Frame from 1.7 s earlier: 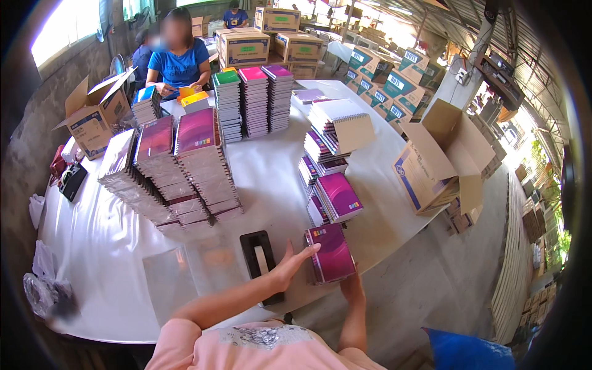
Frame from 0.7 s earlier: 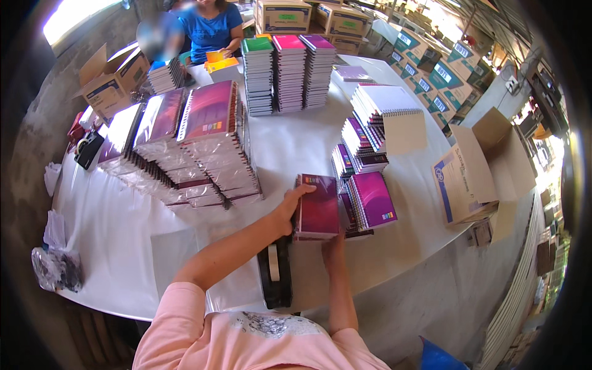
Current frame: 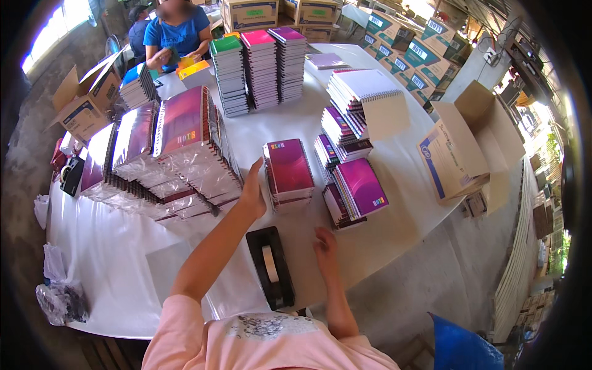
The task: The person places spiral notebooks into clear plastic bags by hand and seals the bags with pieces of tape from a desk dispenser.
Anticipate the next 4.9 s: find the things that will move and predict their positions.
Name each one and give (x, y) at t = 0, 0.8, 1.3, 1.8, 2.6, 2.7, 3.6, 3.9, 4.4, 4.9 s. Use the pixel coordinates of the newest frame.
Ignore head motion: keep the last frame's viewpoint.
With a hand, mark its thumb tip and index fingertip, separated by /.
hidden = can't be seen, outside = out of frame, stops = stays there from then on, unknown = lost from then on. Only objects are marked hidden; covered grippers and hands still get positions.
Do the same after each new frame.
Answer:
spiral notebook stack with purple and blue covers: (360, 188) (359, 185) (358, 199) (189, 303) (201, 292) (197, 282) (197, 277) stops
left hand: (263, 158)/(278, 165) (226, 267)/(208, 242) (200, 299)/(181, 279) (222, 313)/(176, 280) (211, 298)/(195, 275) (210, 298)/(189, 266) (194, 287)/(173, 275) unknown
right hand: (314, 243)/(320, 229) (364, 205)/(364, 193) (384, 217)/(380, 198) (213, 310)/(192, 288) (209, 304)/(204, 276) (208, 299)/(206, 269) (200, 276)/(205, 265) (200, 276)/(204, 266) (194, 277)/(198, 263) (194, 274)/(200, 264)

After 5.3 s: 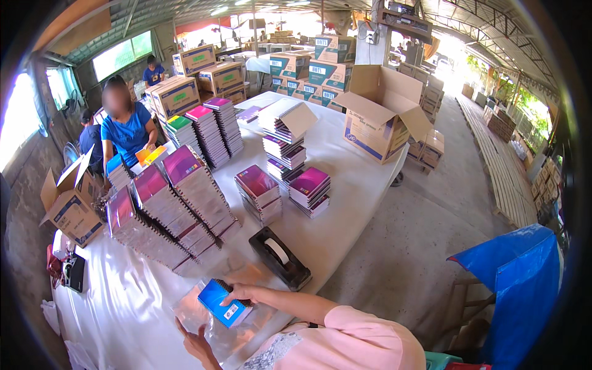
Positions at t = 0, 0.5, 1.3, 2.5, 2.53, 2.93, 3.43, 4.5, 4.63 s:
spiral notebook stack with purple and blue covers: (224, 303) (223, 303) (227, 283) (215, 302) (215, 302) (222, 303) stops
clear plastic wrapping bag: (217, 313) (225, 318) (224, 310) (223, 311) (224, 311) (225, 308) (230, 307) (236, 303) (236, 303)
left hand: (193, 329)/(171, 319) (212, 336)/(194, 320) (218, 335)/(191, 315) (244, 318)/(197, 292) (241, 318)/(199, 292) (201, 288)/(188, 272) (227, 316)/(217, 301) (224, 313)/(215, 297) (223, 312)/(214, 296)
right hand: (222, 305)/(221, 299) (220, 306)/(217, 299) (227, 285)/(226, 279) (217, 303)/(217, 275) (219, 303)/(217, 275) (225, 302)/(219, 275) (226, 300)/(226, 275) (253, 276)/(260, 268) (257, 275)/(262, 267)

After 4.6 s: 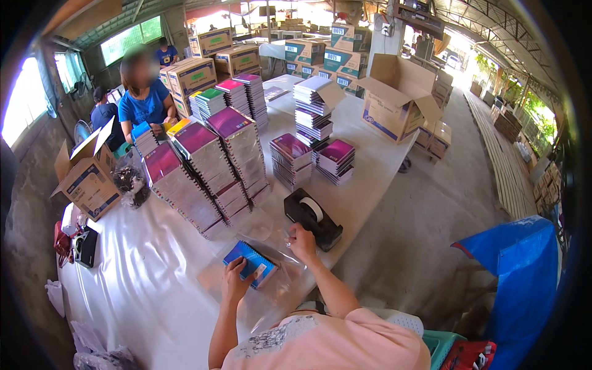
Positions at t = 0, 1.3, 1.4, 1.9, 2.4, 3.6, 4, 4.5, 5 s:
clear plastic wrapping bag: (264, 266) (252, 273) (254, 275) (256, 267) stops
left hand: (252, 274)/(244, 259) (252, 277)/(247, 256) (254, 278)/(248, 258) (265, 274)/(247, 260) (275, 272)/(249, 253) (253, 274)/(237, 258) stops
right hand: (287, 238)/(291, 230) (262, 273)/(248, 266) (255, 260)/(237, 251) (259, 258)/(241, 255) (261, 260)/(255, 258) (335, 223)/(338, 218) (336, 231)/(335, 231) (330, 227)/(326, 222) (247, 269)/(228, 233)

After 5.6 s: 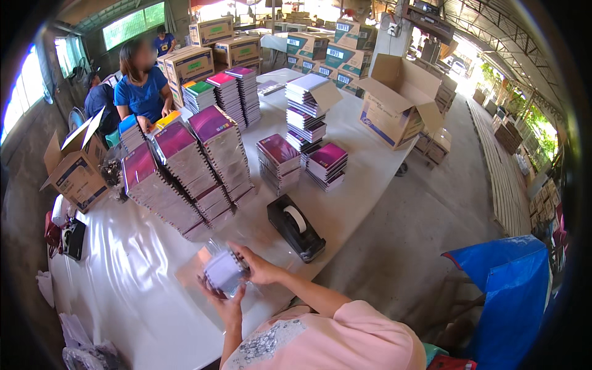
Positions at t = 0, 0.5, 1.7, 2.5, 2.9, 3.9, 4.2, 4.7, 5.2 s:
spiral notebook stack with purple and blue covers: (226, 271) (231, 272) (241, 275) (237, 271) stops
clear plastic wrapping bag: (225, 269) (230, 272) (238, 276) (237, 272) (238, 270) (237, 274) stops
left hand: (241, 284)/(199, 274) (245, 293)/(208, 281) (273, 341)/(261, 345) (230, 303)/(226, 277) (237, 300)/(237, 272) (238, 294)/(234, 268) (237, 300)/(237, 271) (233, 302)/(237, 271) (232, 303)/(242, 271)
right hand: (239, 278)/(230, 245) (245, 284)/(243, 248) (260, 280)/(243, 273) (259, 278)/(247, 253) (255, 280)/(241, 268) (253, 283)/(239, 271) (313, 234)/(317, 229) (321, 251)/(318, 250) (244, 257)/(235, 223)

